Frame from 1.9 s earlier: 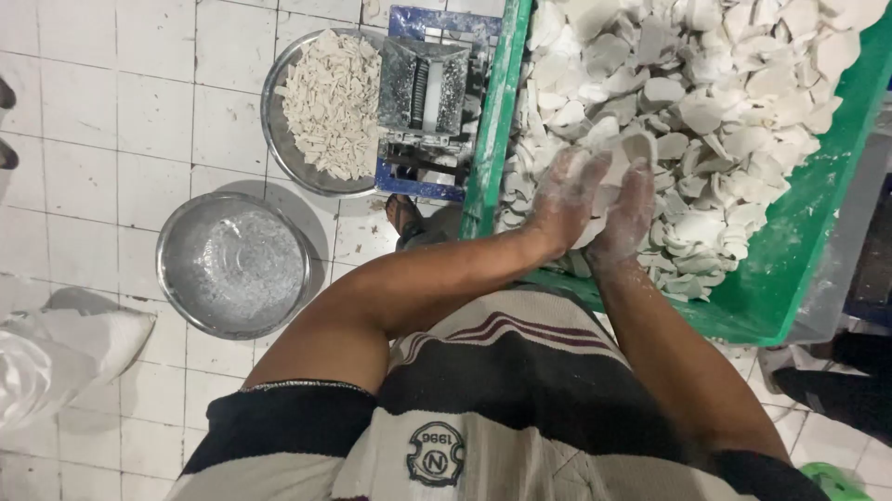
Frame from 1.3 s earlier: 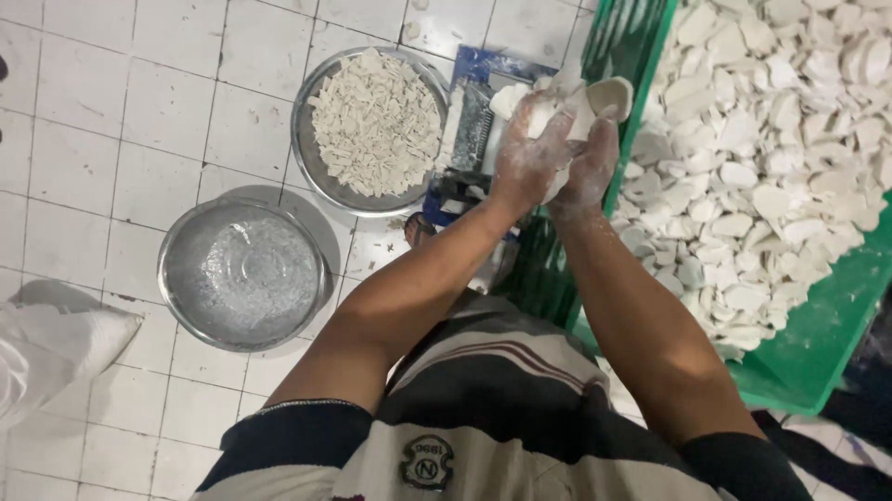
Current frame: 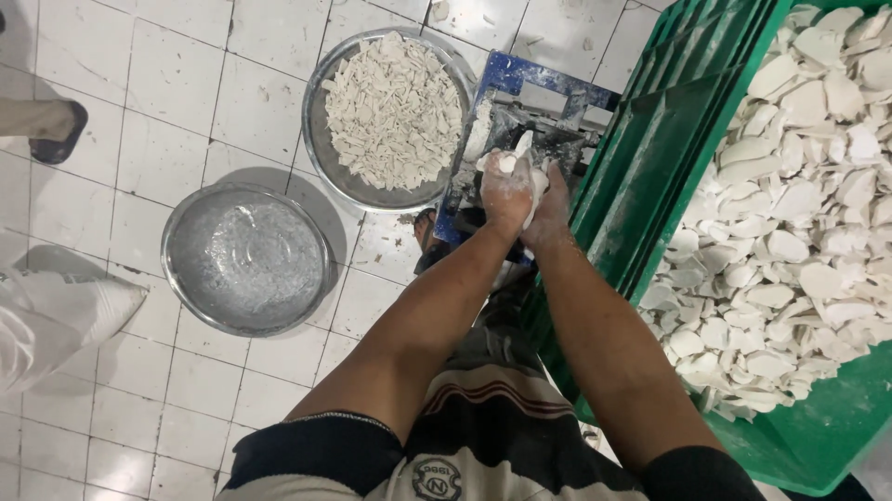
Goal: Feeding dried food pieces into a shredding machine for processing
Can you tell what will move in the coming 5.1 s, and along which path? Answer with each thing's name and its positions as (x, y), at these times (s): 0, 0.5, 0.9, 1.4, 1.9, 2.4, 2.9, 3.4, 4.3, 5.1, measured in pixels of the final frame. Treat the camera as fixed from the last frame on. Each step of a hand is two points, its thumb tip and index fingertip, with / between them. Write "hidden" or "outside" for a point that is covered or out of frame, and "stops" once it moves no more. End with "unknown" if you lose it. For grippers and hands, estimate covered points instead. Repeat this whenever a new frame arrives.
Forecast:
left hand: (523, 155)/(512, 157) (515, 154)/(501, 156) (517, 150)/(504, 152) (515, 150)/(501, 150) (505, 155)/(495, 157) (517, 159)/(508, 154) (535, 162)/(530, 162) (539, 162)/(545, 147) (442, 245)/(429, 239) (352, 296)/(344, 294)
right hand: (550, 163)/(546, 167) (544, 162)/(539, 167) (535, 164)/(526, 165) (531, 163)/(520, 168) (537, 159)/(528, 166) (525, 157)/(533, 163) (514, 166)/(509, 170) (548, 175)/(547, 164) (633, 322)/(680, 270) (629, 366)/(625, 349)

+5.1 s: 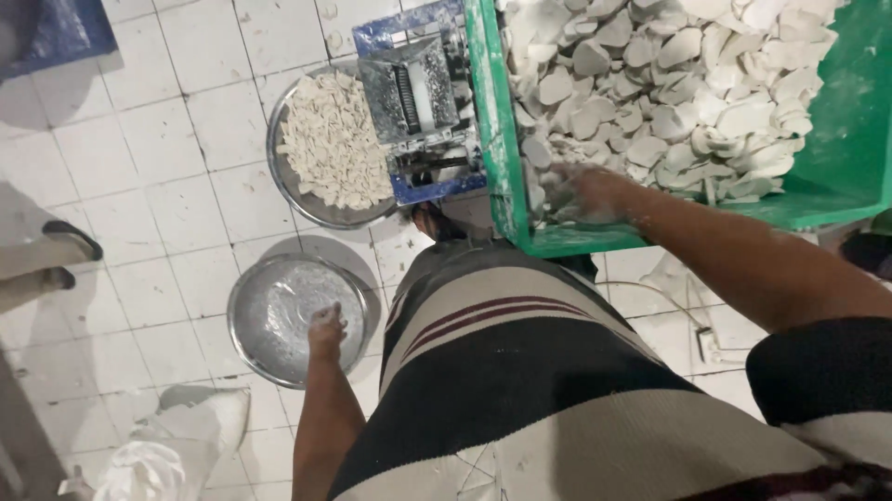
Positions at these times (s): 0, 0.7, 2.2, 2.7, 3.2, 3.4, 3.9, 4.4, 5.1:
handful of dried white slices: hidden hidden (539, 202) (540, 207) (533, 206) (539, 205) (553, 160) (536, 121) (364, 108)
left hand: (336, 304)/(334, 308) (522, 176)/(509, 172) (522, 193)/(508, 194) (529, 190)/(514, 194) (517, 169)/(518, 186) (512, 174)/(517, 188) (523, 122)/(507, 136) (490, 80)/(497, 89) (338, 99)/(347, 92)
right hand: (558, 220)/(549, 207) (560, 207)/(549, 176) (542, 168)/(543, 181) (529, 154)/(532, 174) (530, 164)/(505, 186) (544, 162)/(514, 172) (569, 109)/(539, 120) (535, 131)/(535, 69) (334, 127)/(359, 60)

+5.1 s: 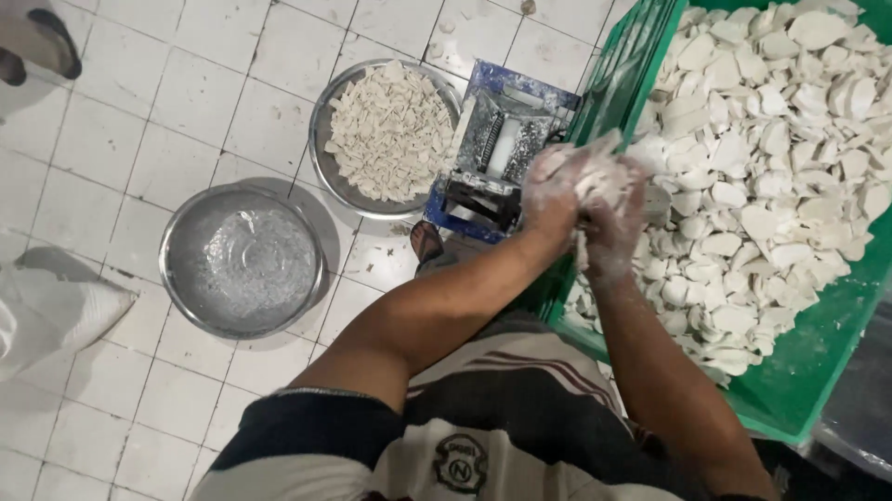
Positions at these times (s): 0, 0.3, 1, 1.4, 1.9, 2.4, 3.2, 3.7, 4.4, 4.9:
handful of dried white slices: (596, 181) (520, 160) (499, 141) (496, 157) (512, 185) (496, 182) (490, 173) (488, 179) (487, 168) (482, 161)
left hand: (573, 159)/(572, 154) (505, 147)/(512, 150) (480, 114)/(475, 141) (486, 133)/(480, 151) (512, 162)/(502, 174) (489, 161)/(485, 161) (494, 172)/(484, 155) (473, 158)/(469, 150) (467, 120)/(456, 154) (464, 121)/(452, 135)
right hand: (585, 186)/(625, 150) (531, 155)/(547, 147) (500, 114)/(497, 121) (501, 133)/(498, 139) (516, 157)/(511, 155) (518, 165)/(521, 155) (506, 153)/(503, 154) (507, 156)/(507, 155) (504, 149)/(494, 159) (497, 141)/(504, 157)

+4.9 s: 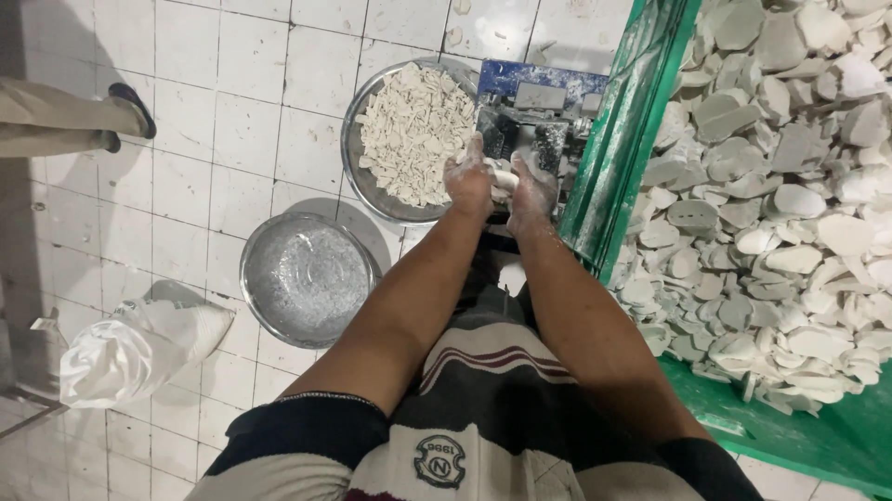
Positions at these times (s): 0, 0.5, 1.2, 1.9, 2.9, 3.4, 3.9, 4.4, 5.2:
handful of dried white slices: hidden hidden hidden hidden hidden (659, 241) (757, 267) (540, 160) (540, 165)
left hand: (475, 143)/(467, 153) (497, 156)/(490, 160) (528, 164)/(524, 157) (473, 196)/(472, 203) (436, 243)/(421, 237) (439, 248)/(425, 241) (578, 237)/(565, 205) (528, 140)/(505, 141) (521, 141)/(526, 151)
right hand: (517, 154)/(529, 166) (514, 171)/(521, 171) (528, 159)/(547, 159) (627, 281)/(659, 232) (632, 262)/(648, 219) (660, 254)/(667, 230) (747, 261)/(759, 254) (525, 174)/(543, 167) (540, 156)/(537, 154)

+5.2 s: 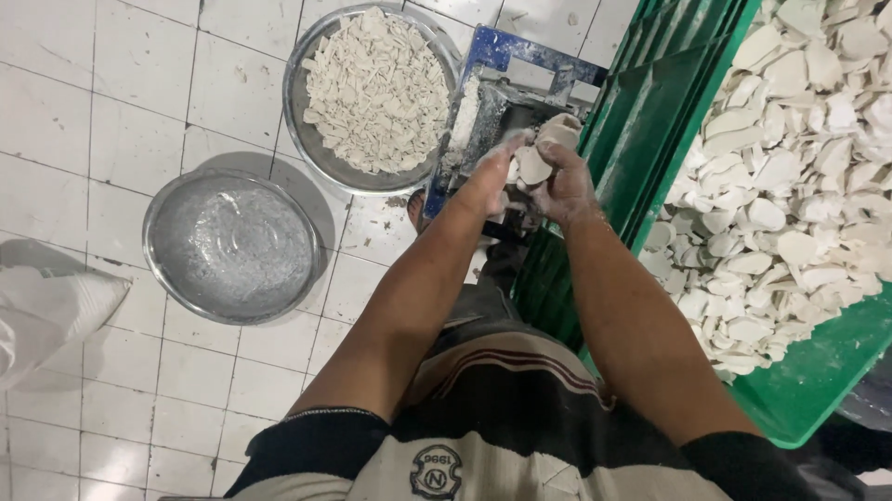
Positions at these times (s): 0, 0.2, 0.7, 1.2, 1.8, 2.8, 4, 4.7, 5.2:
handful of dried white slices: (538, 153) (528, 156) (520, 160) (518, 152) (512, 170) (497, 167) hidden hidden hidden
left hand: (520, 125)/(516, 133) (511, 125)/(510, 136) (510, 140)/(518, 145) (511, 147)/(508, 149) (508, 153)/(500, 161) (495, 161)/(496, 156) (486, 181)/(482, 179) (382, 258)/(371, 262) (356, 260)/(347, 257)
right hand: (546, 146)/(542, 143) (536, 138)/(542, 136) (538, 143)/(539, 147) (526, 148)/(532, 143) (531, 140)/(522, 149) (507, 159)/(505, 168) (601, 259)/(644, 245) (588, 330)/(593, 300) (618, 293)/(611, 305)

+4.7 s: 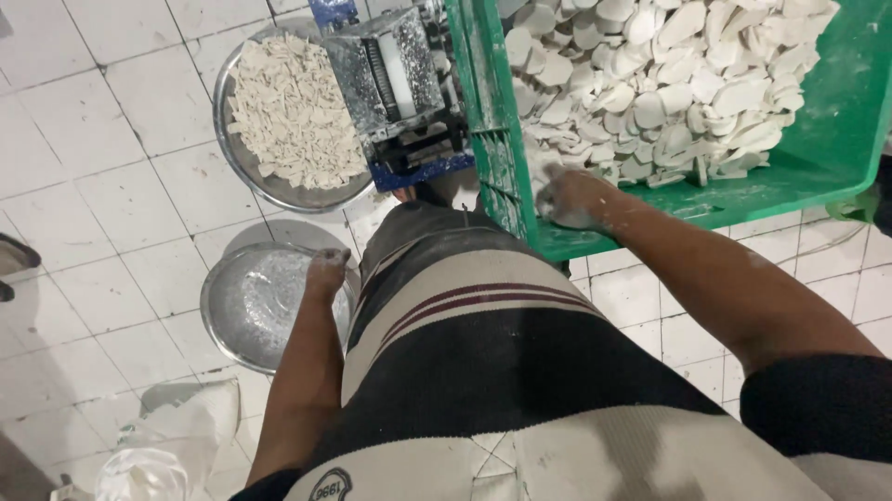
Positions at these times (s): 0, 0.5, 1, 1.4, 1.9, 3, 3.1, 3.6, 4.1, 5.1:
handful of dried white slices: hidden hidden hidden hidden hidden (428, 93) (409, 94) (392, 91) (396, 108) (381, 114)
left hand: (346, 252)/(341, 260) (315, 265)/(311, 267) (350, 319)/(350, 306) (331, 298)/(325, 282) (325, 328)/(324, 320) (407, 89)/(411, 56) (387, 88)/(393, 71) (390, 83)/(388, 73) (391, 96)/(394, 96) (376, 93)/(370, 104)
right hand: (536, 214)/(533, 183) (546, 160)/(557, 177) (515, 162)/(521, 176) (531, 177)/(539, 186) (543, 179)/(550, 174) (414, 51)/(432, 65) (394, 60)/(409, 72) (371, 43)/(405, 65) (397, 75)/(411, 85) (380, 87)/(401, 77)

